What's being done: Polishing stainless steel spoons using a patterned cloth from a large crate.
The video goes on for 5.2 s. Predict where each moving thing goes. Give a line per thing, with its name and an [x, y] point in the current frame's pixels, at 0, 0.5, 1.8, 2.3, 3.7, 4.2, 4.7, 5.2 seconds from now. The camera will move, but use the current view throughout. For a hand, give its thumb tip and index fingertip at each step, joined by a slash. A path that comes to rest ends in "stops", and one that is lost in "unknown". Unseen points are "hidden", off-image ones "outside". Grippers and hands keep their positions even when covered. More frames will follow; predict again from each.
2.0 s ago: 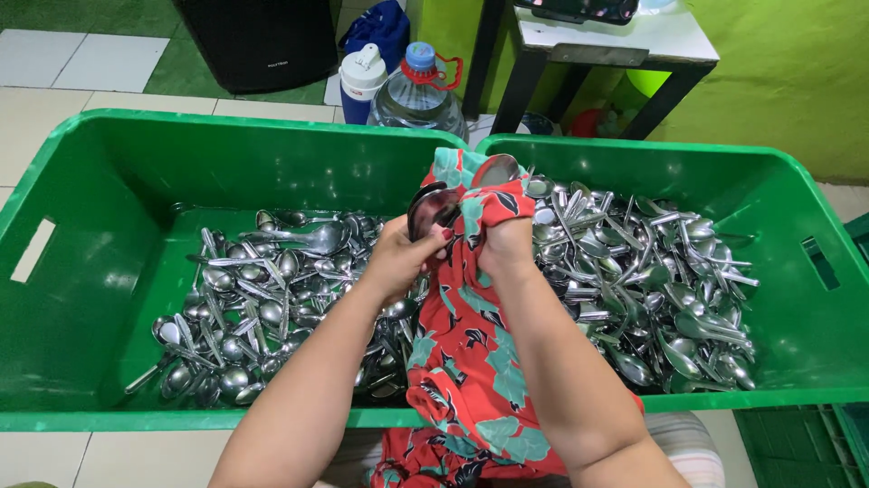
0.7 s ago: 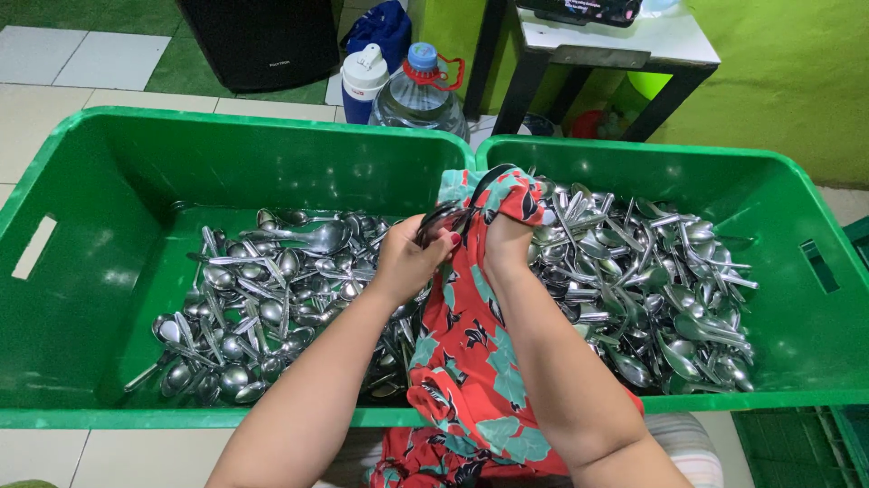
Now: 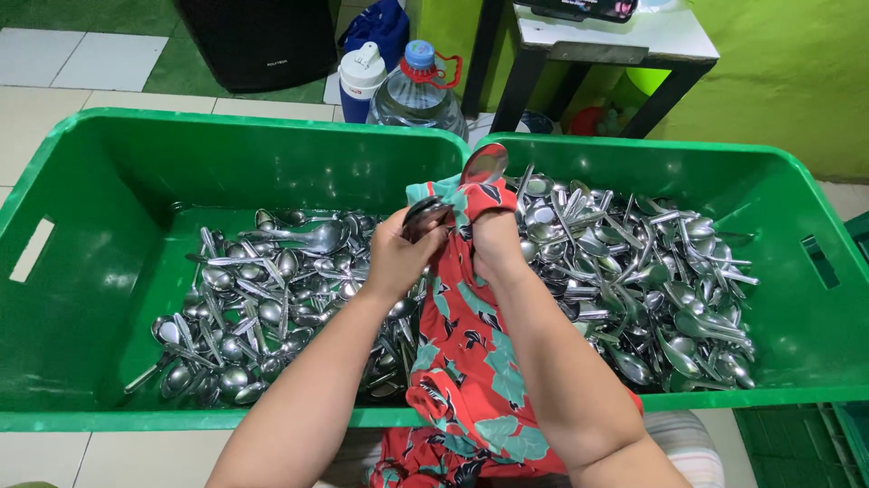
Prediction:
stack of steel spoons: [425, 220] [410, 211] [417, 197] [414, 206] [433, 221] [422, 215] [414, 217] [410, 214]
steel spoon: [479, 171] [500, 168] hidden hidden hidden hidden hidden hidden
steel spoon: hidden hidden hidden [461, 178] hidden [459, 186] [455, 181] [504, 170]
left hand: [449, 223]/[441, 218] [443, 217]/[432, 222] [425, 213]/[427, 202] [427, 217]/[424, 224] [435, 234]/[420, 244] [434, 222]/[414, 239] [419, 220]/[403, 238] [447, 218]/[430, 224]
right hand: [466, 189]/[464, 197] [467, 185]/[470, 200] [503, 171]/[492, 218] [469, 187]/[472, 217] [498, 166]/[497, 190] [491, 173]/[480, 208] [454, 195]/[451, 224] [467, 194]/[473, 217]

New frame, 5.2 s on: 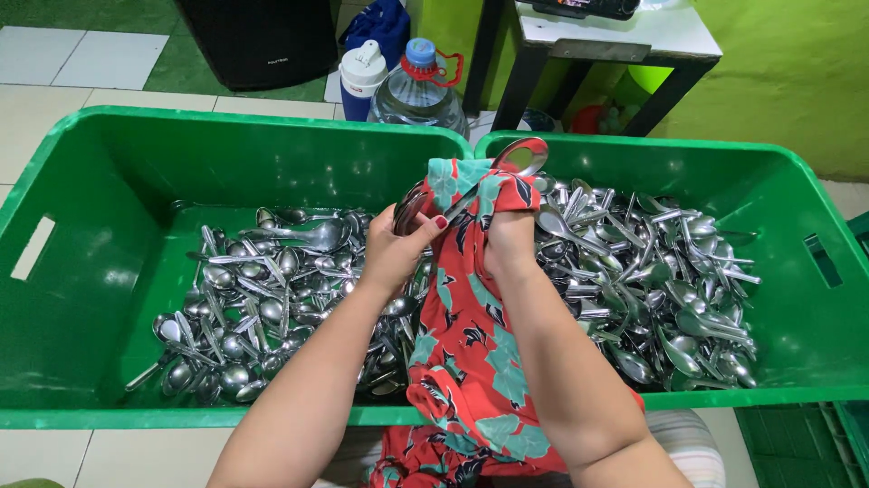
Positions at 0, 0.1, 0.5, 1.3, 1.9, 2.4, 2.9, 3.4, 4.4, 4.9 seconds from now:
steel spoon: hidden hidden hidden hidden [450, 181] [463, 177] [476, 173] [473, 179] [465, 190] [468, 176]
left hand: [447, 217]/[429, 223] [449, 220]/[431, 226] [442, 210]/[424, 215] [408, 207]/[418, 194] [427, 223]/[423, 221] [444, 227]/[436, 233] [435, 213]/[432, 216] [438, 230]/[431, 225] [437, 225]/[433, 235] [430, 222]/[415, 239]
right hand: [467, 192]/[473, 216] [460, 196]/[468, 218] [437, 213]/[450, 229] [536, 167]/[506, 166] [501, 180]/[464, 173] [497, 176]/[475, 173] [477, 187]/[470, 189] [483, 179]/[494, 159] [497, 180]/[484, 194] [464, 193]/[460, 206]

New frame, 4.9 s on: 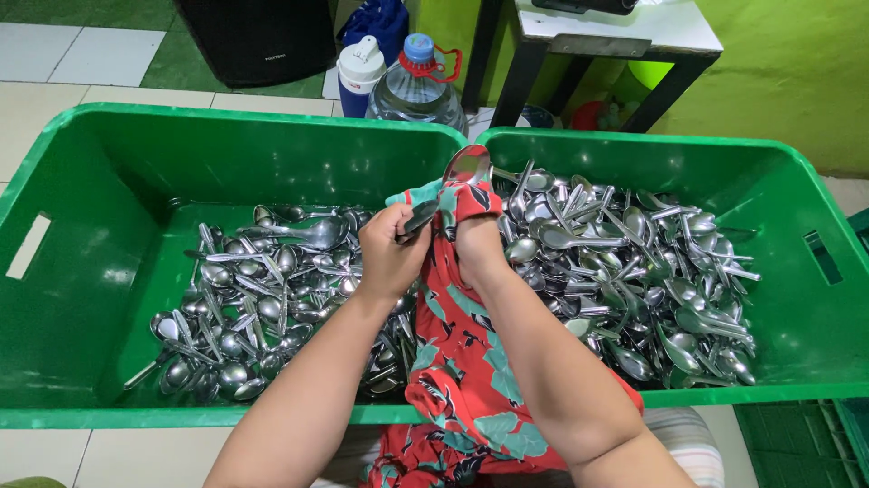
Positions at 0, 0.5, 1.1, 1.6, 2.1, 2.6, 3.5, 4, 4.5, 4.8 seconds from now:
stack of steel spoons: [417, 220] [401, 207] [400, 208] [386, 200] [396, 204] [388, 201] [419, 224] [417, 226] [415, 225] [424, 225]
steel spoon: [464, 172] [505, 161] [495, 153] [502, 144] hidden hidden hidden hidden hidden hidden
steel spoon: hidden hidden hidden hidden [403, 215] [421, 200] [461, 170] [475, 179] [450, 197] [456, 188]
left hand: [427, 219]/[411, 237] [441, 218]/[428, 217] [429, 214]/[408, 192] [416, 220]/[409, 208] [412, 222]/[405, 197] [416, 214]/[408, 211] [423, 223]/[425, 235] [434, 225]/[427, 243] [427, 223]/[423, 240] [427, 224]/[423, 238]
right hand: [461, 189]/[457, 202] [487, 168]/[481, 188] [447, 183]/[461, 210] [454, 192]/[461, 208] [517, 167]/[485, 167] [417, 192]/[422, 211] [436, 189]/[443, 208] [445, 191]/[462, 204] [470, 167]/[487, 183] [452, 180]/[469, 198]

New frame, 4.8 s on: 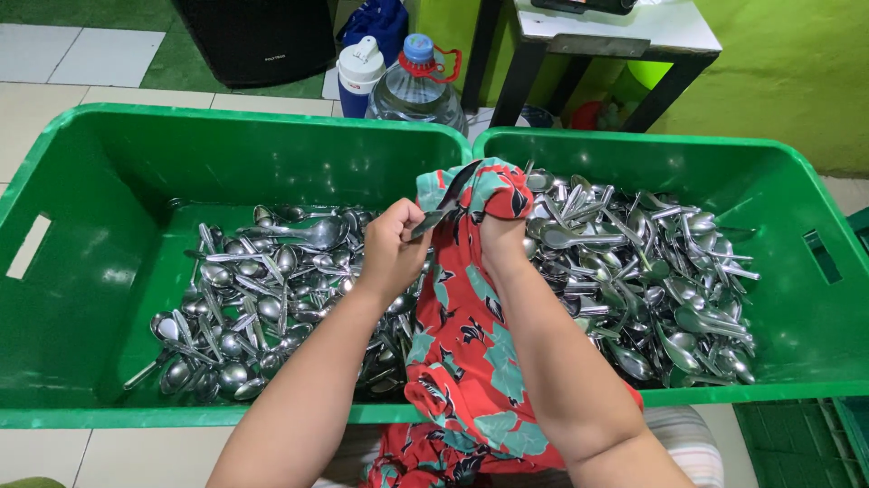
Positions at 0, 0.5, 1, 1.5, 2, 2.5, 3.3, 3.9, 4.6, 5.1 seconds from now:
stack of steel spoons: [425, 224] [421, 227] [411, 218] [397, 216] [378, 195] hidden hidden hidden hidden hidden
steel spoon: [458, 186] [457, 174] [503, 162] [486, 150] [523, 135] [590, 223] stops
steel spoon: hidden hidden hidden hidden hidden [411, 208] [470, 169] [481, 178] [460, 195] [468, 180]
left hand: [428, 223]/[424, 236] [426, 218]/[420, 234] [444, 218]/[435, 225] [437, 207]/[423, 219] [401, 220]/[398, 200] [372, 186]/[433, 227] [432, 220]/[434, 240] [445, 236]/[442, 256] [439, 232]/[433, 253] [443, 228]/[436, 247]
right hand: [453, 178]/[470, 196] [442, 184]/[456, 206] [470, 166]/[485, 191] [440, 192]/[454, 213] [452, 183]/[459, 209] [415, 218]/[411, 207] [438, 192]/[442, 205] [466, 181]/[469, 202] [496, 169]/[493, 202] [475, 180]/[470, 213]

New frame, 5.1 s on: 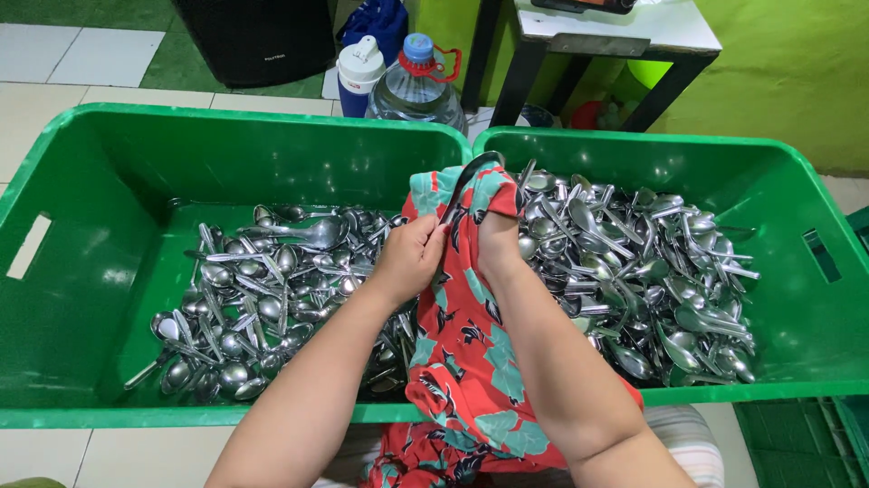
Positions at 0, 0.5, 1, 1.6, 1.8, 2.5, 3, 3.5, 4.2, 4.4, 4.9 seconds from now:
red floral cloth: [466, 319] [466, 322] [470, 308] [464, 323] [464, 313] [477, 305] [484, 302] [472, 301] [483, 278] [480, 275] [486, 283]
steel spoon: [468, 179] [474, 168] [491, 161] [485, 155] [541, 146] hidden hidden hidden hidden hidden hidden
left hand: [444, 227]/[437, 246] [434, 224]/[435, 239] [440, 220]/[442, 228] [421, 215]/[409, 220] [421, 210]/[412, 220] [384, 192]/[380, 204] [387, 197]/[380, 209] [414, 210]/[403, 205] [355, 253]/[342, 250] [352, 264]/[334, 249] [386, 280]/[384, 260]
right hand: [475, 179]/[470, 212] [466, 180]/[464, 212] [470, 176]/[475, 206] [444, 196]/[446, 210] [491, 192]/[479, 208] [497, 173]/[492, 189] [502, 170]/[502, 182] [516, 175]/[508, 178] [531, 161]/[545, 182] [529, 161]/[535, 183] [526, 161]/[544, 183]

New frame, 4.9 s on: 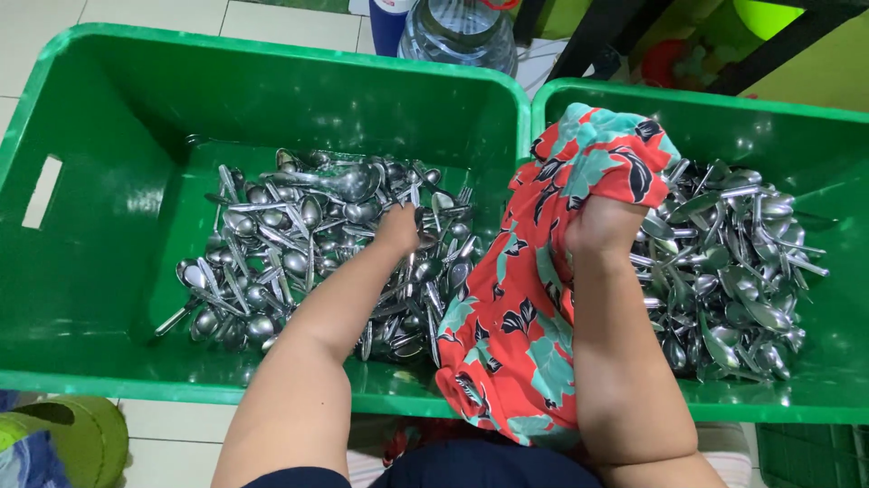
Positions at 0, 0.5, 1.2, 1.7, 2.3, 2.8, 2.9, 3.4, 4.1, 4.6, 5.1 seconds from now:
handful of steel spoons: [418, 222] [422, 230] [422, 230] [411, 225] [334, 189] [424, 204] [428, 211] [422, 211] [370, 246] [415, 251] [421, 231]
left hand: [411, 235]/[411, 213] [428, 249]/[418, 215] [431, 264]/[423, 234] [430, 229]/[413, 216] [322, 143]/[300, 136] [424, 220]/[432, 209] [432, 217]/[424, 223] [425, 225]/[424, 207] [399, 198]/[377, 191] [409, 275]/[418, 243] [422, 239]/[422, 233]
right hand: [604, 135]/[622, 167] [596, 155]/[603, 174] [594, 150]/[601, 167] [602, 138]/[588, 178] [603, 134]/[623, 162] [624, 132]/[615, 154] [622, 133]/[625, 160] [607, 132]/[617, 147] [602, 131]/[610, 160] [593, 145]/[600, 165] [594, 133]/[611, 162]

